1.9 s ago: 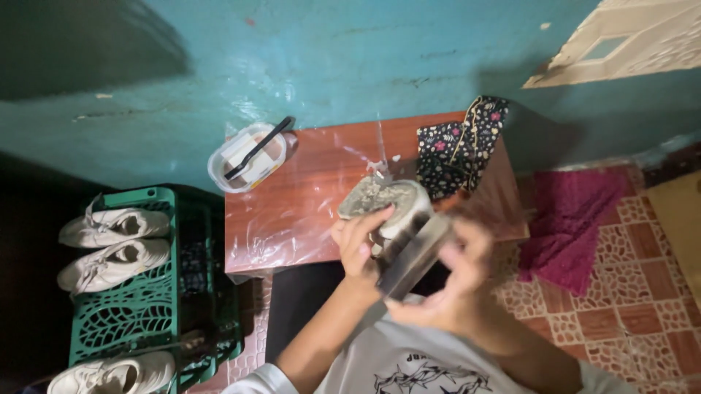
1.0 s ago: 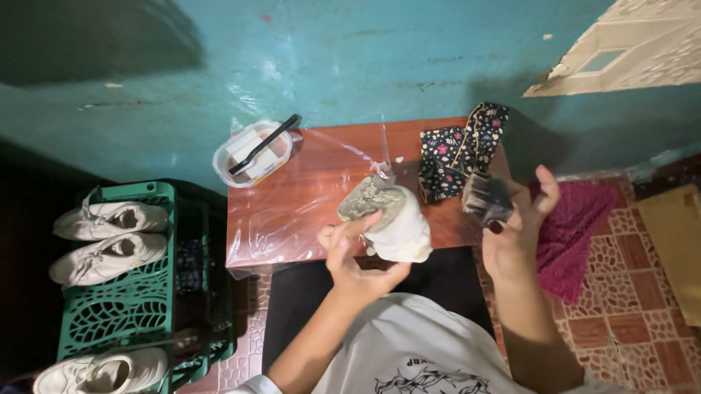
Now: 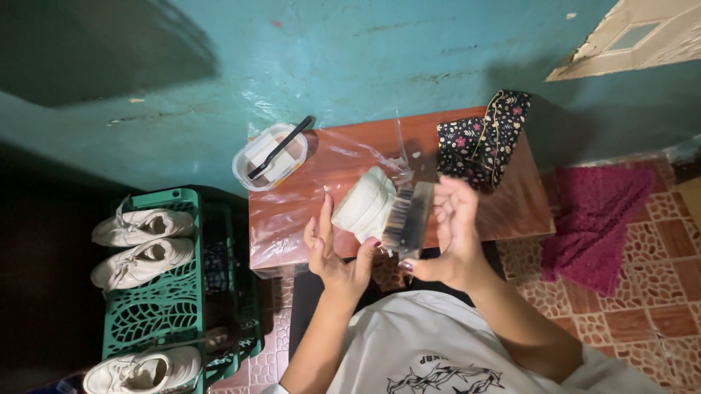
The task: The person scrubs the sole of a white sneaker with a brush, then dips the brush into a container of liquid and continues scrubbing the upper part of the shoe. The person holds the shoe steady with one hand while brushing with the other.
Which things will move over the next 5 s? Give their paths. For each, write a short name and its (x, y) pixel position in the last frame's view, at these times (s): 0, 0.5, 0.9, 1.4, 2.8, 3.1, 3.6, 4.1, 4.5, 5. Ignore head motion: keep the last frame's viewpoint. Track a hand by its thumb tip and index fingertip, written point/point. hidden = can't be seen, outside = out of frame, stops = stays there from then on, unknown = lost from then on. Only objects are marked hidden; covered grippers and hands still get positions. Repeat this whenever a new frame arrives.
white sneaker: (366, 208) (357, 221) (360, 222) (366, 219) (369, 226) (367, 224) (376, 223) (390, 216) (395, 212) (373, 221)
dark-bristled scrub brush: (409, 220) (396, 233) (399, 218) (405, 228) (401, 228) (401, 227) (414, 237) (433, 236) (445, 213) (421, 211)
left hand: (379, 239)/(322, 238) (380, 243)/(299, 240) (375, 247)/(303, 225) (388, 240)/(324, 211) (385, 248)/(330, 219) (384, 242)/(327, 215) (394, 242)/(340, 220) (395, 232)/(357, 214) (416, 235)/(364, 208) (368, 234)/(339, 196)
right hand: (400, 269)/(446, 178) (390, 283)/(429, 190) (397, 241)/(425, 177) (404, 261)/(428, 184) (393, 259)/(418, 188) (399, 256)/(422, 185) (410, 278)/(437, 191) (401, 282)/(458, 198) (418, 248)/(487, 175) (407, 244)/(465, 174)

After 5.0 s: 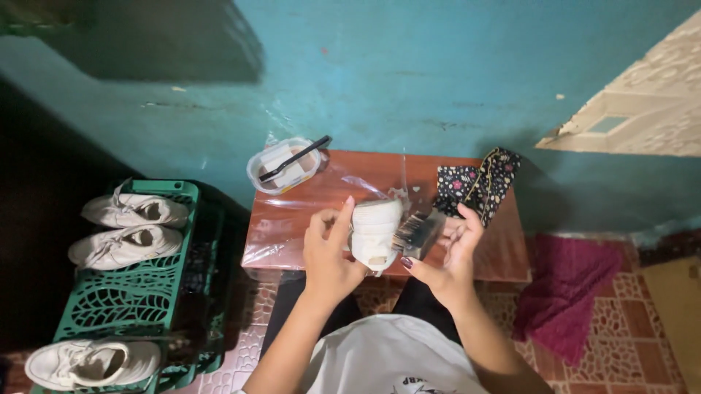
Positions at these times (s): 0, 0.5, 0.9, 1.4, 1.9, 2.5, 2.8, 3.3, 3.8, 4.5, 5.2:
white sneaker: (376, 232) (401, 235) (408, 226) (387, 230) (388, 228) (380, 231) (374, 226) (363, 229) (376, 224) (355, 197) (273, 208)
dark-bristled scrub brush: (418, 233) (455, 234) (457, 218) (433, 245) (427, 254) (435, 228) (416, 241) (407, 233) (421, 211) (475, 194) (412, 208)
black floral cloth: (475, 186) (475, 186) (475, 186) (475, 186) (475, 186) (475, 186) (475, 186) (475, 186) (475, 186) (475, 186) (421, 202)
left hand: (368, 245)/(351, 202) (389, 255)/(380, 208) (404, 235)/(388, 203) (393, 245)/(368, 240) (371, 258)/(370, 236) (380, 248)/(359, 237) (380, 242)/(356, 237) (374, 242)/(341, 239) (382, 240)/(363, 226) (362, 198)/(348, 182) (270, 211)/(227, 187)
right hand: (402, 261)/(462, 207) (444, 248)/(502, 208) (452, 233)/(508, 194) (390, 278)/(471, 220) (396, 280)/(468, 237) (402, 264)/(458, 211) (385, 272)/(453, 211) (363, 286)/(419, 217) (400, 253)/(470, 179) (463, 198)/(516, 176) (400, 218)/(430, 186)

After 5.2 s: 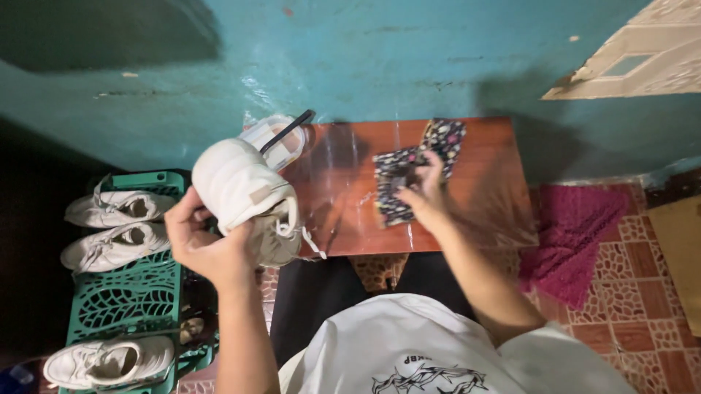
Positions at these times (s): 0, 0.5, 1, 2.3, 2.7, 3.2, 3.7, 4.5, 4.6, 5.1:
white sneaker: (252, 204) (240, 209) (245, 211) (376, 183) (386, 182) (371, 194) (358, 185) (374, 187) stops
dark-bristled scrub brush: (407, 180) (361, 180) (339, 136) (535, 167) (521, 182) (401, 137) (237, 142) (254, 129) (259, 141) (266, 142)
black floral cloth: (416, 171) (336, 200) (375, 180) stops
left hand: (249, 207)/(195, 188) (234, 208)/(175, 182) (242, 213)/(176, 180) (400, 172)/(401, 142) (408, 191)/(403, 152) (338, 223)/(337, 211) (330, 220)/(329, 216) (343, 219)/(341, 221) stops
right hand: (395, 192)/(425, 154) (352, 184)/(387, 153) (333, 156)/(351, 104) (571, 186)/(564, 150) (534, 192)/(551, 170) (385, 157)/(436, 103) (214, 162)/(240, 109) (230, 144)/(265, 86) (241, 154)/(267, 99) (253, 156)/(274, 109)

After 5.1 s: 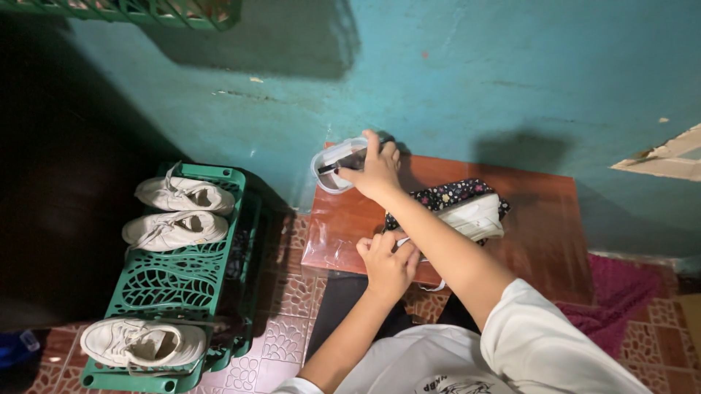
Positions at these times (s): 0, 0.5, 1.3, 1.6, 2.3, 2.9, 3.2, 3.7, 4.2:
dark-bristled scrub brush: (353, 162) (355, 164) (356, 167) (355, 168) (482, 193) (477, 232) (481, 234) (508, 218) (501, 218)
left hand: (415, 246)/(413, 248) (412, 245)/(412, 250) (414, 245)/(414, 248) (413, 245)/(414, 250) (408, 253)/(413, 236) (419, 264)/(411, 245) stops
right hand: (339, 172)/(366, 134) (341, 178)/(368, 137) (342, 181)/(367, 142) (341, 183)/(367, 143) (495, 195)/(516, 164) (459, 253)/(520, 217) (460, 259)/(511, 214) (484, 237)/(541, 203) (480, 240)/(532, 200)

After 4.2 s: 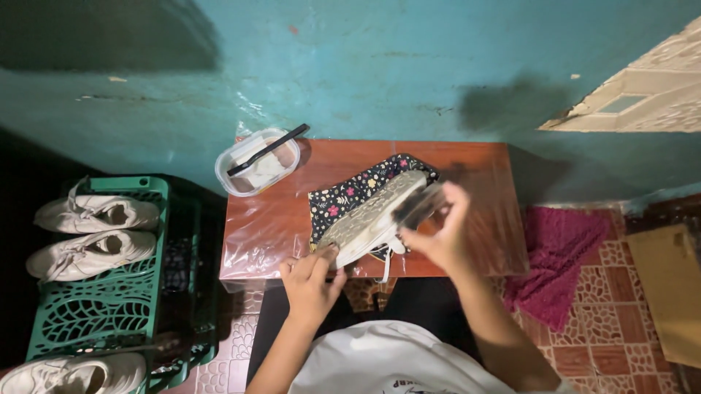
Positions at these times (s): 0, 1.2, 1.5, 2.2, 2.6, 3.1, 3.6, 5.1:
dark-bristled scrub brush: (418, 206) (424, 194) (426, 196) (401, 210) (415, 201) (399, 215) (406, 207) (408, 209)
right hand: (400, 232)/(447, 183) (406, 215)/(457, 171) (404, 215)/(457, 174) (383, 237)/(421, 183) (397, 226)/(442, 175) (380, 245)/(419, 189) (385, 236)/(435, 182) (396, 239)/(431, 181)

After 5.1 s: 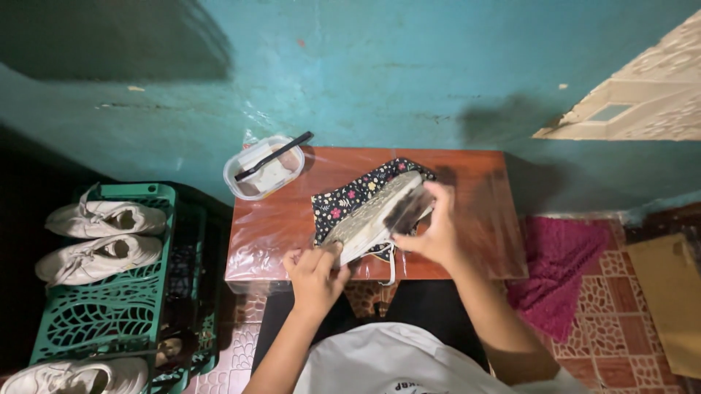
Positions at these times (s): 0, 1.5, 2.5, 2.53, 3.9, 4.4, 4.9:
dark-bristled scrub brush: (409, 210) (418, 189) (400, 209) (404, 201) (375, 237) (408, 209) (395, 223)
right hand: (397, 240)/(430, 183) (406, 204)/(438, 167) (389, 239)/(411, 183) (393, 228)/(419, 174) (365, 263)/(383, 214) (396, 234)/(422, 203) (381, 250)/(403, 220)

